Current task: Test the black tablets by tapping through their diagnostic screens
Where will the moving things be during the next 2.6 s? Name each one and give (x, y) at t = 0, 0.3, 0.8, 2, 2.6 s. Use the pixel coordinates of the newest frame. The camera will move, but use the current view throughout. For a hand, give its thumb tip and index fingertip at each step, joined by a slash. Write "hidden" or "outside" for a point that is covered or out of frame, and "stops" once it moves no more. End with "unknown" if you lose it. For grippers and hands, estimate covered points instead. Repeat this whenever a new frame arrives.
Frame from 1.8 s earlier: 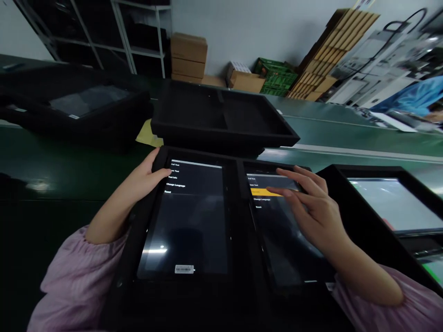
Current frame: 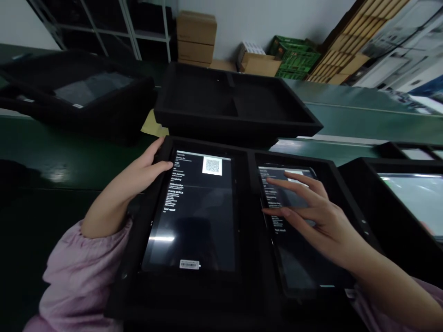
left hand: (173, 160)/(166, 136) (172, 168)/(170, 136) (183, 165)/(175, 135) (176, 155)/(169, 136) (178, 151)/(174, 136)
right hand: (282, 208)/(263, 211) (302, 191)/(285, 202) (297, 188)/(281, 186) (300, 187)/(282, 177) (299, 185)/(282, 182)

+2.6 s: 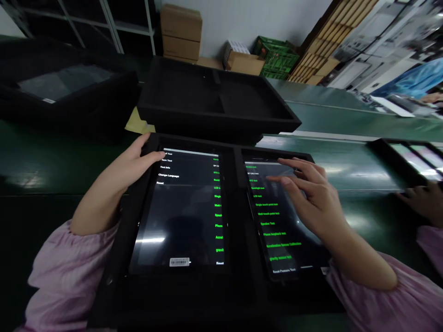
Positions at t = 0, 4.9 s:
black foam tray holding two tablets: (242, 221) (400, 264)
left hand: (165, 150)/(161, 134) (278, 213)/(267, 193)

